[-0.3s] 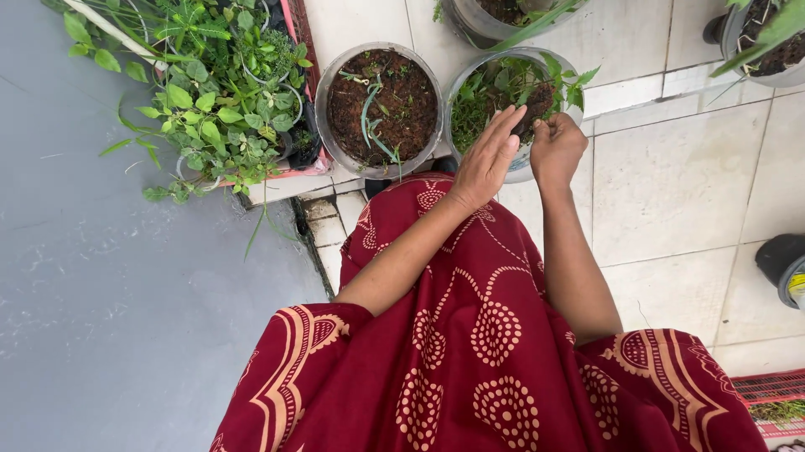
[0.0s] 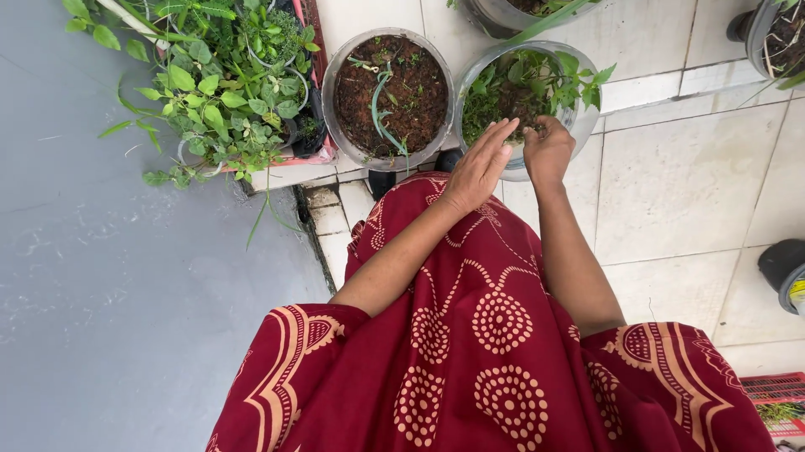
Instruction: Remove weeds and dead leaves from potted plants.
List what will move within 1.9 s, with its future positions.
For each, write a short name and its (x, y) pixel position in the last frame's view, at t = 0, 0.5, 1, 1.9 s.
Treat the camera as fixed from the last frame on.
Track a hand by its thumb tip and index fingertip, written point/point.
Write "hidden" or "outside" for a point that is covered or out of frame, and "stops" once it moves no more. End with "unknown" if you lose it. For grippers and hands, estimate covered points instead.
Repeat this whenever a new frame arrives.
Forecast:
left hand: (508, 147)/(514, 119) (418, 165)/(428, 148) (319, 161)/(331, 144) (320, 160)/(326, 139)
right hand: (527, 129)/(538, 120) (437, 129)/(437, 133) (350, 168)/(350, 163) (369, 162)/(385, 150)

